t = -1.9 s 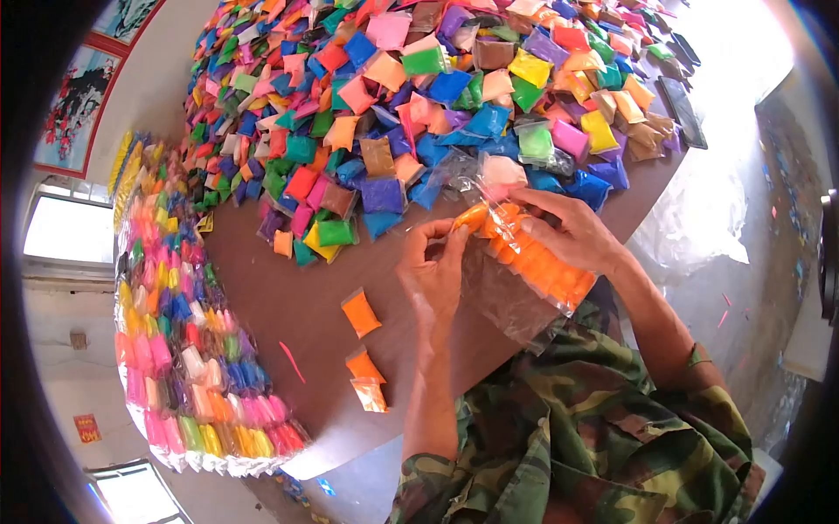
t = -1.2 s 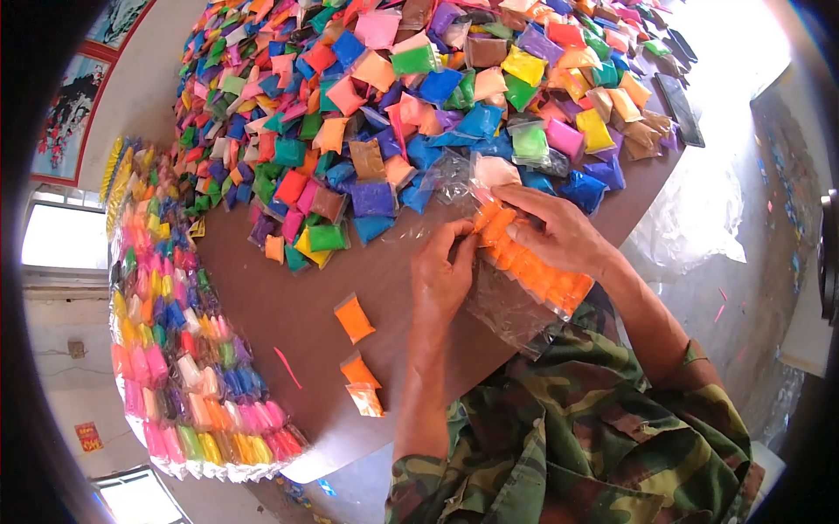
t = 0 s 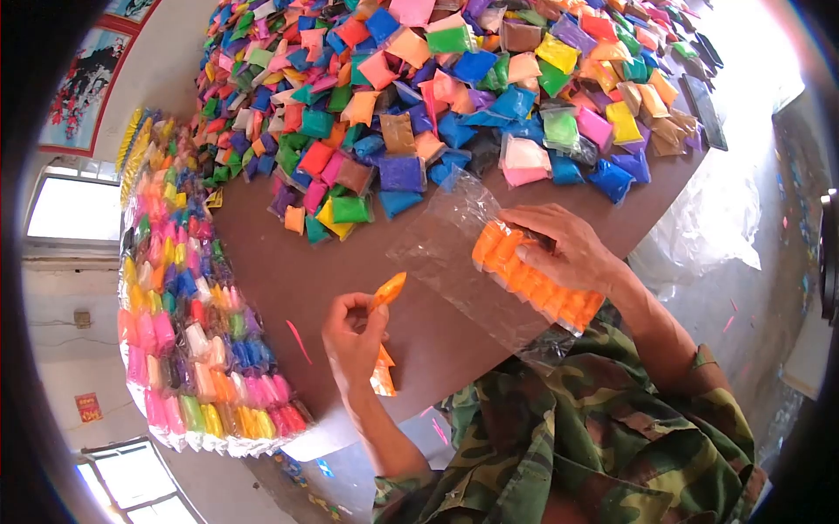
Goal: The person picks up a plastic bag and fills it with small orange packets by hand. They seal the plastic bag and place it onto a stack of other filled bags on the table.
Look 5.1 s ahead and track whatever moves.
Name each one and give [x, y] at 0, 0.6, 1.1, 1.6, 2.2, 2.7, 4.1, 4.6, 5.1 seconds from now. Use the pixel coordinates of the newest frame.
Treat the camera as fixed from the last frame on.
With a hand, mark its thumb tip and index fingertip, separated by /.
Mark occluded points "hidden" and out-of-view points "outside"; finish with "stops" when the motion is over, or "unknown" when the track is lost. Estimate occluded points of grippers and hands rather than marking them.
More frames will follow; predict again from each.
small orange packet: [389, 288] [481, 226] [490, 217] [490, 218] [485, 222] [486, 222] hidden hidden hidden
small orange packet: [384, 356] [384, 356] [384, 356] [384, 356] [384, 356] [384, 356] [384, 356] [387, 358] [431, 224]
small orange packet: [381, 380] [381, 380] [381, 380] [381, 380] [381, 380] [376, 388] [475, 212] stops
left hand: [384, 307]/[372, 293] [470, 245]/[461, 231] [471, 243]/[475, 220] [475, 251]/[463, 224] [368, 347]/[345, 335] [377, 378]/[357, 362] [428, 271]/[415, 248] [391, 359]/[369, 339] [424, 240]/[413, 229]
right hand: [526, 251]/[505, 214] [511, 225]/[498, 200] [512, 223]/[499, 196] stops

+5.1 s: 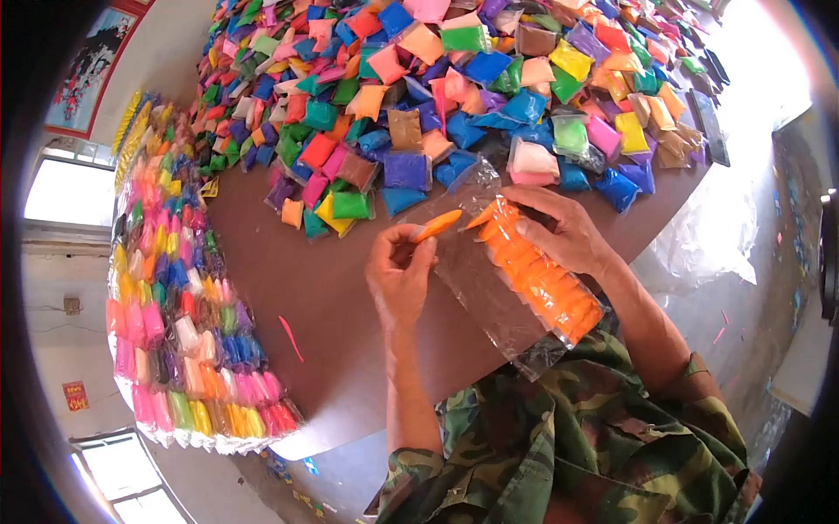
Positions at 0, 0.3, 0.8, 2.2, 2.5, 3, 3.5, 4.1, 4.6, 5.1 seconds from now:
clear plastic bag of orange packets: [519, 271] [517, 269] [519, 266] [421, 304] [407, 310] [407, 308] [410, 304] [410, 304] [417, 304] [432, 297]
small orange packet: [438, 224] [477, 206] [483, 198] [438, 244] [435, 261] [427, 259] [433, 256] hidden hidden hidden
left hand: [428, 240]/[417, 229] [455, 229]/[450, 212] [454, 223]/[454, 201] [426, 371]/[381, 341] [396, 376]/[348, 338] [419, 356]/[367, 311] [442, 335]/[396, 287] [484, 302]/[450, 242] [489, 289]/[459, 242] [461, 256]/[464, 247]
right hand: [521, 227]/[507, 194] [521, 228]/[508, 192] [520, 226]/[508, 186] [458, 332]/[462, 287] [501, 277]/[497, 239] [470, 254]/[460, 232] [476, 261]/[467, 242] [490, 264]/[480, 246] [514, 273]/[512, 262] [516, 263]/[511, 261]

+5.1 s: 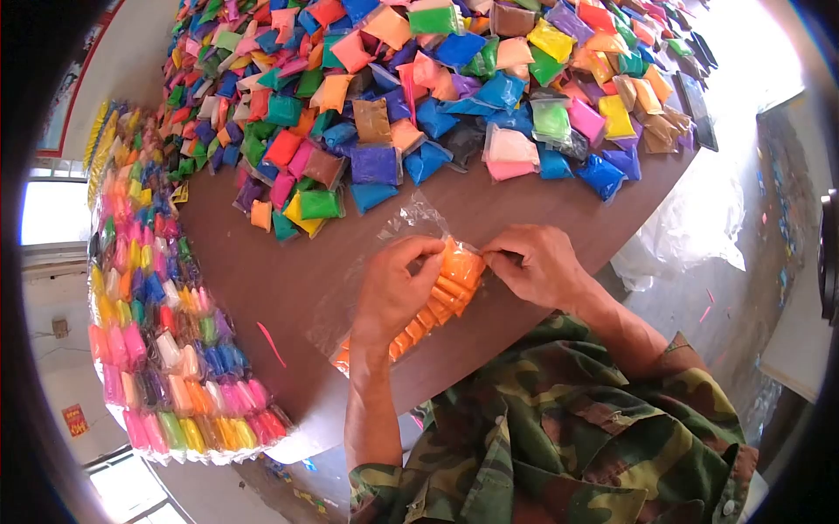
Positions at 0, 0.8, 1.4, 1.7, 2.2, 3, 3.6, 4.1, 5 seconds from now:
clear plastic bag of orange packets: [409, 299] [414, 297] [414, 297] [416, 302] [415, 299] [405, 310] [405, 311] [411, 310] [395, 335]
left hand: [436, 254]/[439, 244] [453, 248]/[456, 237] [446, 247]/[438, 243] [458, 253]/[456, 250] [446, 259]/[446, 256] [471, 310]/[433, 255] [456, 337]/[416, 280] [426, 364]/[375, 322] [397, 389]/[342, 367]
right hand: [495, 258]/[490, 256] [479, 249]/[478, 246] [488, 240]/[483, 232] [472, 241]/[467, 233] [465, 234]/[461, 231] [460, 241]/[456, 232] [458, 240]/[456, 235] [461, 238]/[457, 231] [452, 310]/[437, 279]

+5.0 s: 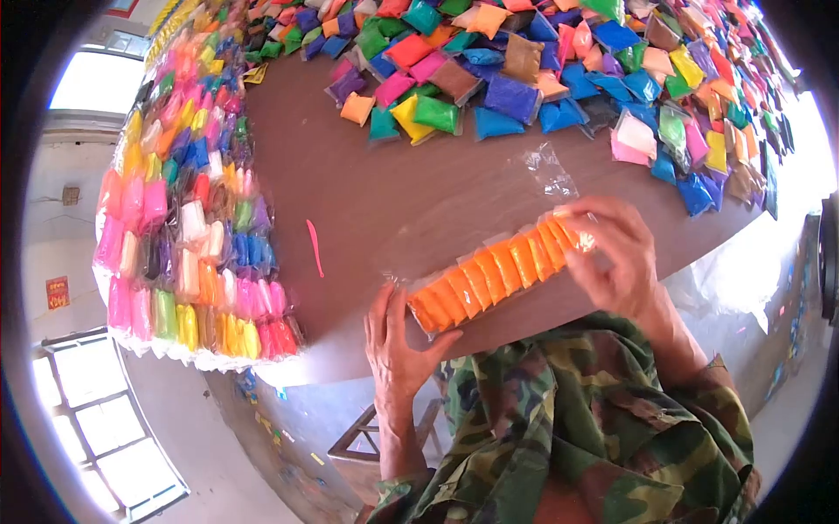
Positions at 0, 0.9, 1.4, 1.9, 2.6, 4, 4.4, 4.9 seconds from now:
clear plastic bag of orange packets: [488, 269] [491, 258] [498, 260] [503, 260] [503, 267] [513, 273] [513, 271] [506, 270]
left hand: [451, 333]/[404, 290] [431, 322]/[385, 279] [406, 256]/[402, 244] [414, 303]/[412, 292] [437, 326]/[440, 321] [471, 328]/[447, 295] [469, 326]/[456, 310] [444, 331]/[454, 313]
right hand: [567, 256]/[569, 219] [482, 313]/[446, 279] [477, 331]/[455, 309] [475, 325]/[452, 298] [479, 320]/[465, 303] [568, 210]/[565, 200] [573, 226]/[569, 215] [569, 246]/[574, 236]

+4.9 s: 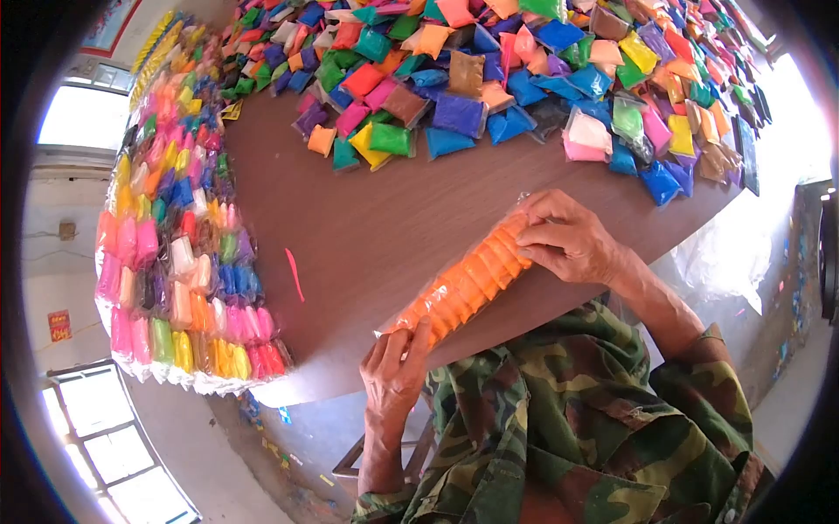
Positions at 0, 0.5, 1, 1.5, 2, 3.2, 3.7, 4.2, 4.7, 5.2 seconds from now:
left hand: [414, 344]/[419, 327] [419, 344]/[424, 334] [435, 356]/[428, 341] [417, 348]/[409, 336] [474, 328]/[452, 296] [460, 336]/[438, 308] [431, 342]/[416, 320] [428, 339]/[392, 321] [427, 339]/[392, 327] [393, 322]/[390, 329]
right hand: [524, 252]/[525, 242] [538, 268]/[536, 248] [541, 262]/[540, 241] [545, 274]/[545, 252] [548, 278]/[547, 260] [548, 281]/[548, 259] [546, 287]/[549, 239] [547, 282]/[544, 241] [547, 281]/[545, 243] [528, 232]/[551, 230]

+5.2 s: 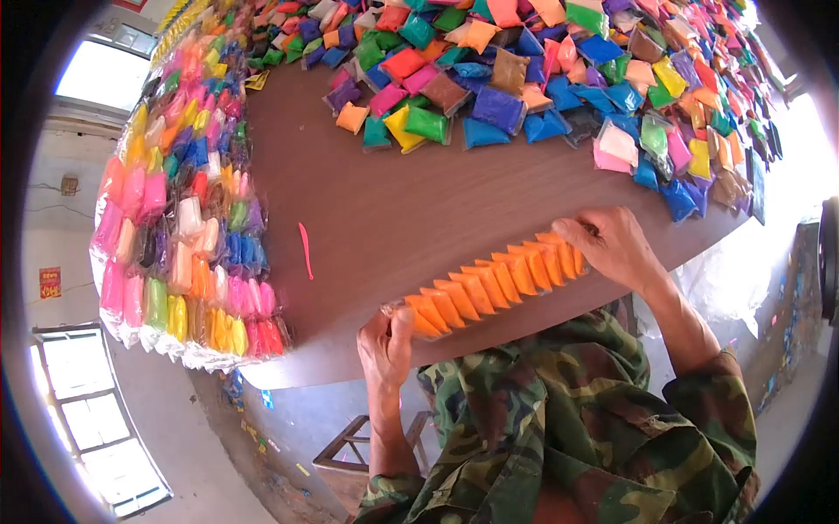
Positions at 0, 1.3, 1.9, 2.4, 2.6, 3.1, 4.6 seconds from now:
clear plastic bag of orange packets: [488, 284] [471, 265] [125, 244] [140, 242] [138, 246] [118, 257] [112, 252]
left hand: [410, 308]/[404, 316] [378, 307]/[367, 317] [69, 327]/[79, 326] [94, 297]/[103, 300] [92, 299]/[101, 301] [91, 320]/[106, 317] [357, 392]/[370, 386]
right hand: [557, 230]/[576, 232] [543, 226]/[543, 206] [58, 265]/[72, 217] [84, 264]/[94, 248] [86, 267]/[100, 238] [76, 270]/[96, 248] [418, 278]/[415, 268]

